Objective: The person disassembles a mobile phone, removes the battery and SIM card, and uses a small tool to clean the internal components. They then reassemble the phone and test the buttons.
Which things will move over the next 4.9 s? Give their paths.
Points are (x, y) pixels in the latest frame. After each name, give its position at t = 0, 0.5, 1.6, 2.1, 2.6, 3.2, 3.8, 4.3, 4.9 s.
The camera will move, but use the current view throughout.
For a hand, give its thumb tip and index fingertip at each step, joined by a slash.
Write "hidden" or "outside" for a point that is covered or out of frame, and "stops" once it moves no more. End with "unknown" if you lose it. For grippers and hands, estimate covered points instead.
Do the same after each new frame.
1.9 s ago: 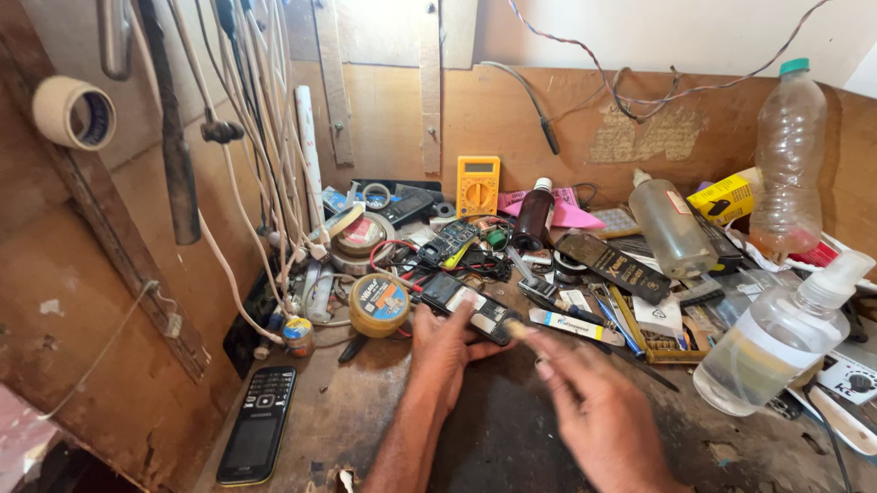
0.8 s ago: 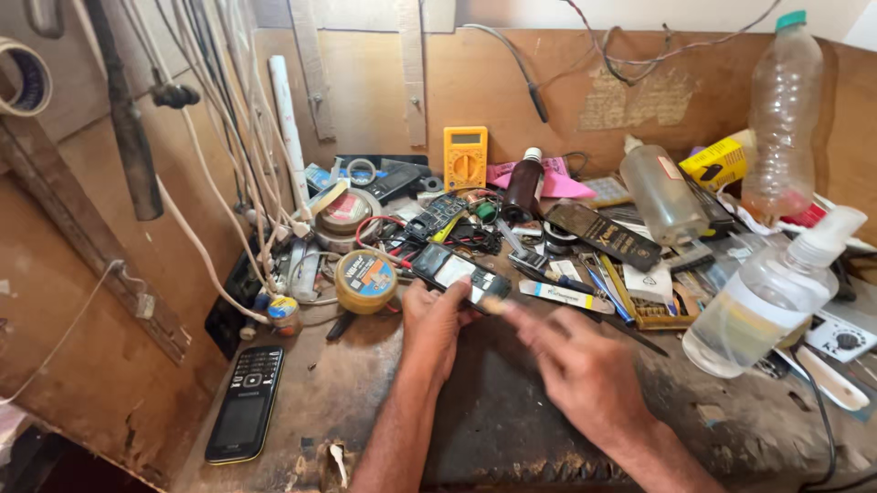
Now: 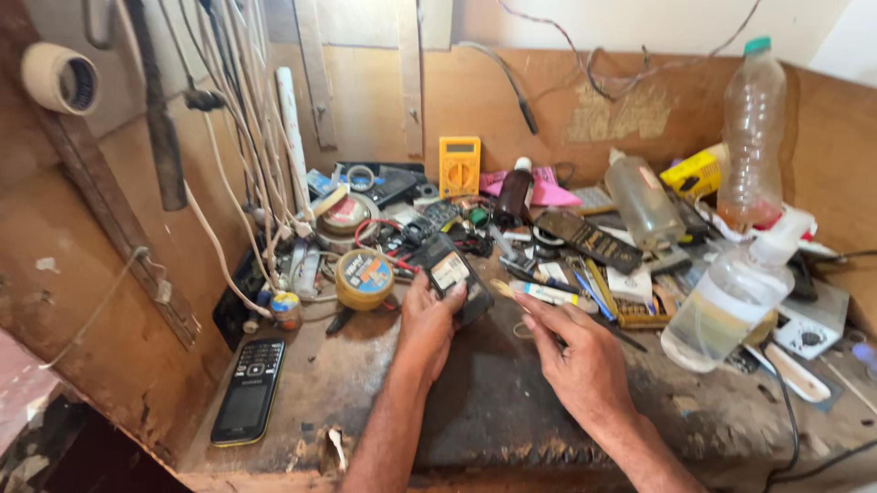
small cleaning brush: (510, 293) (480, 285) (509, 282) (497, 304) (485, 313) (489, 310) (510, 286) (506, 294) (491, 291)
left hand: (463, 282)/(453, 257) (455, 285)/(462, 264) (463, 280)/(457, 276) (463, 281)/(441, 275) (461, 277)/(457, 277) (464, 279)/(451, 279) (467, 279)/(456, 272) stops
right hand: (530, 323)/(518, 291) (502, 316)/(492, 285) (525, 314)/(518, 285) (523, 338)/(500, 302) (510, 340)/(497, 309) (513, 338)/(501, 305) (526, 316)/(527, 293) (524, 323)/(521, 296) (516, 321)/(501, 285)

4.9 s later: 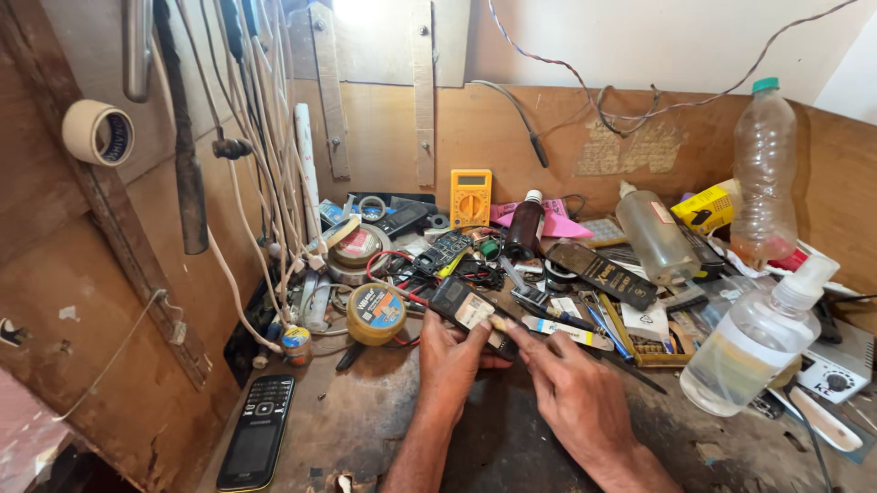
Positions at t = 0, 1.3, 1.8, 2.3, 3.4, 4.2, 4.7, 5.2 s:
black phone with open back: (474, 315) (489, 319) (487, 316) (486, 311) (489, 331) (481, 324) (474, 316) (478, 314)
small cleaning brush: (503, 325) (524, 321) (512, 329) (550, 308) (541, 300) (477, 356) (493, 351) (497, 352)
left hand: (488, 321)/(467, 299) (497, 322)/(476, 301) (501, 330)/(483, 298) (490, 318)/(473, 301) (482, 318)/(490, 302) (465, 307)/(479, 303) (468, 313)/(463, 296) (477, 323)/(471, 302)
right hand: (528, 356)/(514, 319) (545, 351)/(533, 320) (528, 349)/(513, 340) (552, 326)/(558, 318) (554, 313)/(545, 308) (523, 378)/(493, 349) (517, 381)/(500, 350) (525, 377)/(503, 342)

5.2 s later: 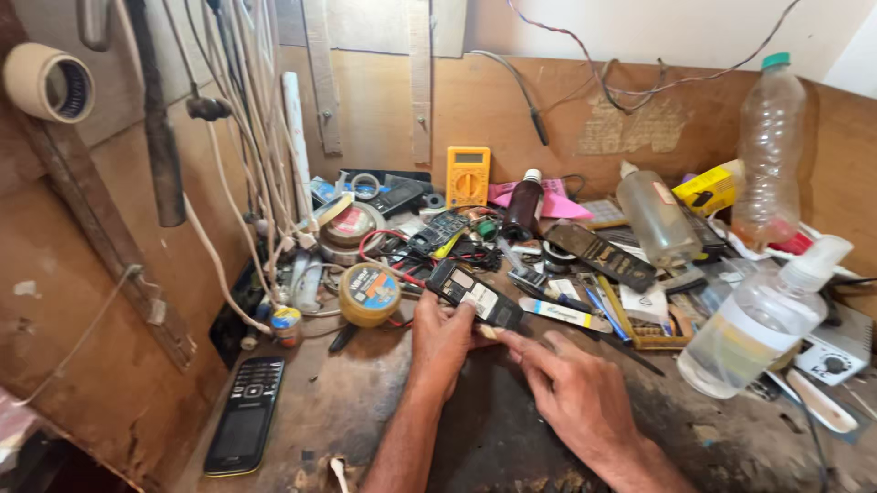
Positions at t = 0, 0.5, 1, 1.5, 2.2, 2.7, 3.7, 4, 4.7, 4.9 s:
black phone with open back: (474, 296) (473, 300) (471, 303) (466, 304) (451, 292) (447, 290) (454, 299) stops
small cleaning brush: (493, 334) (510, 323) (507, 328) (478, 339) (453, 297) (446, 293) (495, 344) (459, 342) (460, 347) (505, 322)
left hand: (473, 305)/(467, 284) (462, 295)/(472, 288) (458, 291)/(469, 279) (432, 280)/(469, 285) (424, 279)/(463, 285) (423, 280)/(457, 287) (420, 280)/(452, 275) stops
right hand: (521, 359)/(500, 324) (530, 347)/(524, 319) (526, 353)/(515, 323) (502, 373)/(491, 329) (471, 330)/(462, 303) (459, 317)/(453, 291) (516, 379)/(500, 337) (484, 378)/(466, 336) (487, 382)/(471, 340) (516, 347)/(513, 321)

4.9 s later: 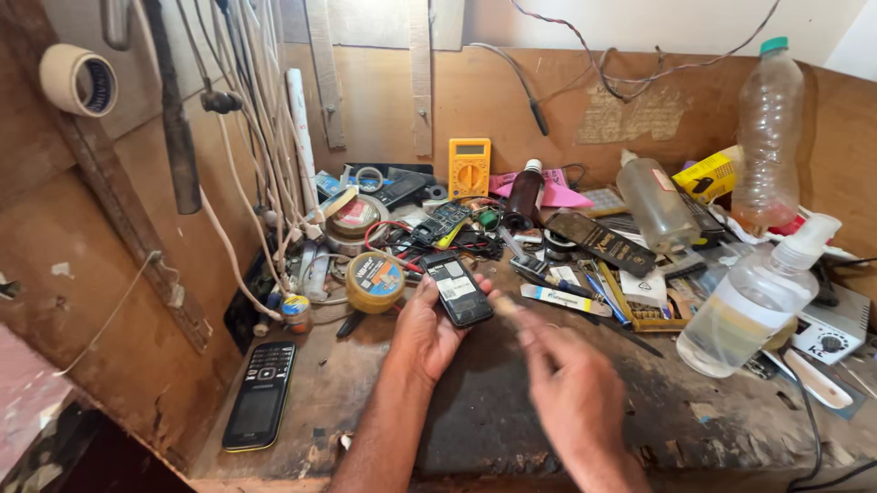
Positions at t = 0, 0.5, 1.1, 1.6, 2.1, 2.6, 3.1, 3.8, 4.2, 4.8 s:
black phone with open back: (458, 290) (464, 290) (471, 292) (484, 310) (492, 317) (495, 317) (497, 316) (494, 317) (493, 318) (502, 323)
small cleaning brush: (507, 308) (508, 318) (467, 325) (478, 288) (474, 299) (536, 253) (525, 271) (510, 262) (484, 293) (531, 267)
left hand: (427, 277)/(452, 267) (435, 271)/(462, 262) (444, 271)/(484, 279) (436, 259)/(498, 286) (458, 268)/(506, 286) (482, 272)/(511, 296) (486, 276)/(515, 278) (448, 263)/(513, 288) (445, 260)/(509, 299) (501, 281)/(519, 302)
right hand: (518, 332)/(515, 307) (528, 345)/(521, 320) (490, 351)/(473, 319) (510, 325)/(492, 294) (507, 327)/(486, 292) (548, 274)/(545, 249) (547, 301)/(543, 278) (533, 296)/(515, 265) (515, 320)/(500, 289) (543, 292)/(535, 268)

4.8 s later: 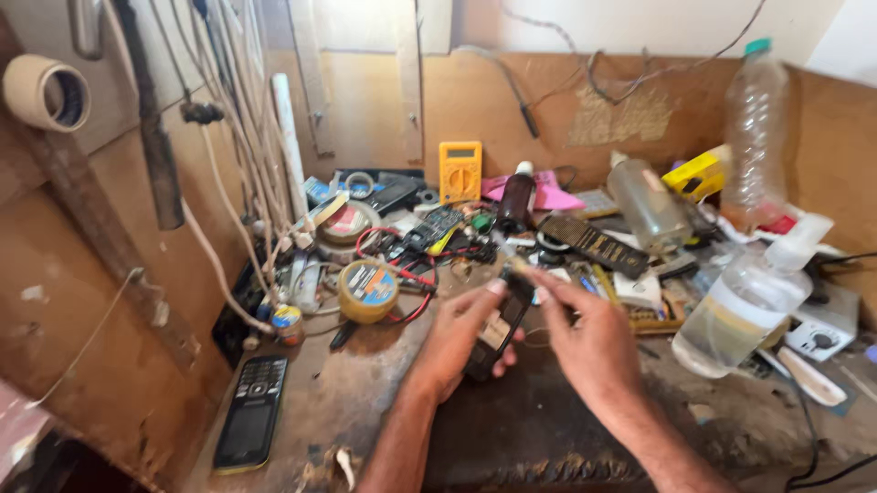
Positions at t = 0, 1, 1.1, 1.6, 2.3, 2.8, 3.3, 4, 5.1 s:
black phone with open back: (497, 329) (482, 301) (478, 297) (492, 282) (498, 283) (493, 284) (492, 287) (500, 303) (482, 303)
small cleaning brush: (525, 271) (502, 246) (497, 253) (527, 230) (551, 229) (570, 238) (579, 254) (539, 268) (540, 323)
left hand: (495, 286)/(514, 307) (492, 302)/(481, 265) (492, 299)/(482, 264) (507, 288)/(501, 262) (507, 292)/(504, 260) (500, 289)/(497, 263) (485, 281)/(465, 252) (494, 291)/(473, 252) (469, 286)/(443, 271)
right hand: (538, 297)/(530, 272) (497, 284)/(483, 249) (495, 288)/(487, 255) (514, 286)/(500, 246) (534, 295)/(520, 255) (532, 305)/(525, 272) (558, 295)/(557, 262) (534, 313)/(533, 284) (541, 369)/(535, 331)

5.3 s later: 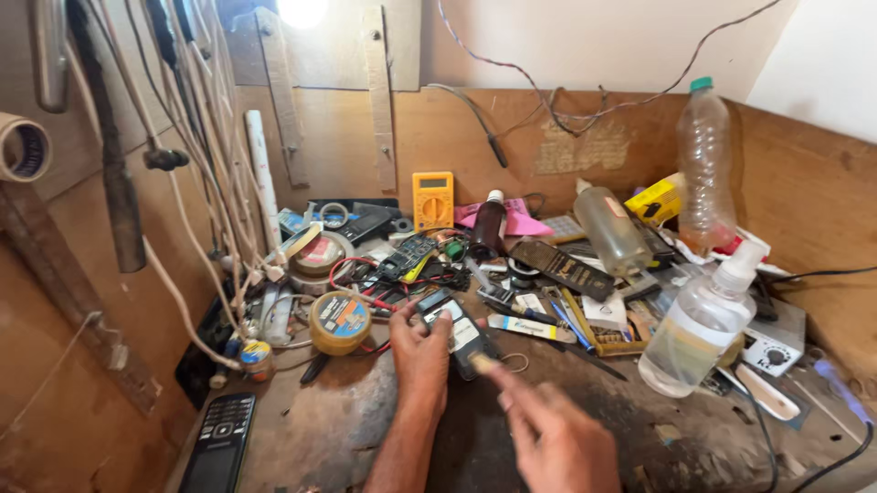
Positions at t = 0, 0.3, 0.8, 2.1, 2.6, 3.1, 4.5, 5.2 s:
black phone with open back: (458, 333) (458, 333) (451, 330) (441, 331) (441, 331) (458, 337) (430, 296) (432, 300)
small cleaning brush: (488, 367) (490, 353) (530, 301) (567, 322) stops
white charging cable: hidden outside outside (319, 490) (479, 354) (453, 413) (448, 436) (448, 431)
left hand: (443, 314)/(421, 300) (448, 312)/(421, 296) (445, 305)/(410, 286) (316, 490)/(306, 478) (483, 366)/(473, 361) (425, 373)/(461, 323) (442, 300)/(394, 276) (437, 302)/(418, 285)
right hand: (506, 403)/(490, 357) (514, 389)/(501, 351) (539, 326)/(536, 292) (515, 321)/(525, 300) (480, 297)/(452, 309) (507, 321)/(496, 308) (471, 334)/(471, 333) (476, 330)/(470, 331)

